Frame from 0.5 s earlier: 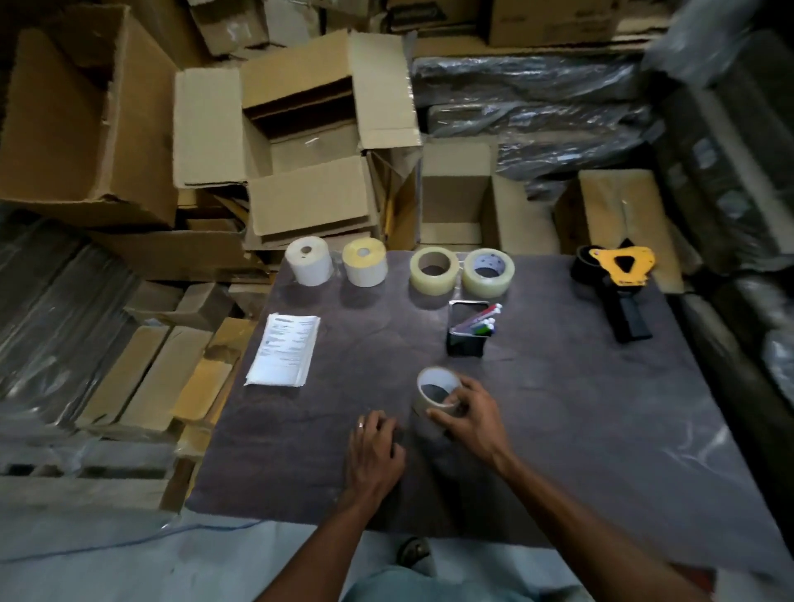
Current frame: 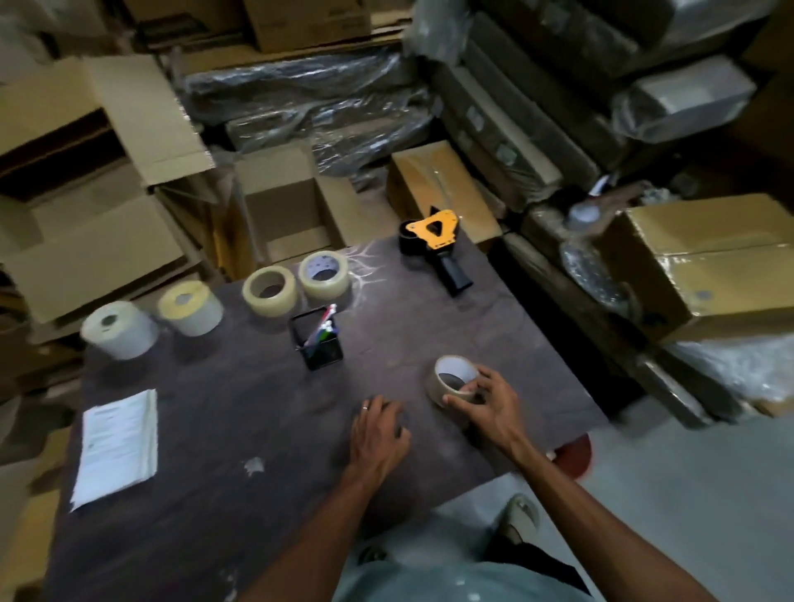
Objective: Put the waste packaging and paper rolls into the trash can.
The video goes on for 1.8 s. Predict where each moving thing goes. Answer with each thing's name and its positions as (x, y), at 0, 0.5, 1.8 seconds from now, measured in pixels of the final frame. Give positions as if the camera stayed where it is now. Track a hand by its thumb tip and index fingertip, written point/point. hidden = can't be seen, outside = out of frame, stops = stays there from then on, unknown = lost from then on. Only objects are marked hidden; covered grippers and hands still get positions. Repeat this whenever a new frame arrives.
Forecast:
nearly empty tape roll core: (453, 381) (588, 336) (572, 429)
left hand: (403, 434)/(399, 417) (522, 380)/(510, 370) (566, 361)/(547, 344)
right hand: (447, 402)/(466, 400) (587, 349)/(600, 357) (569, 432)/(574, 442)

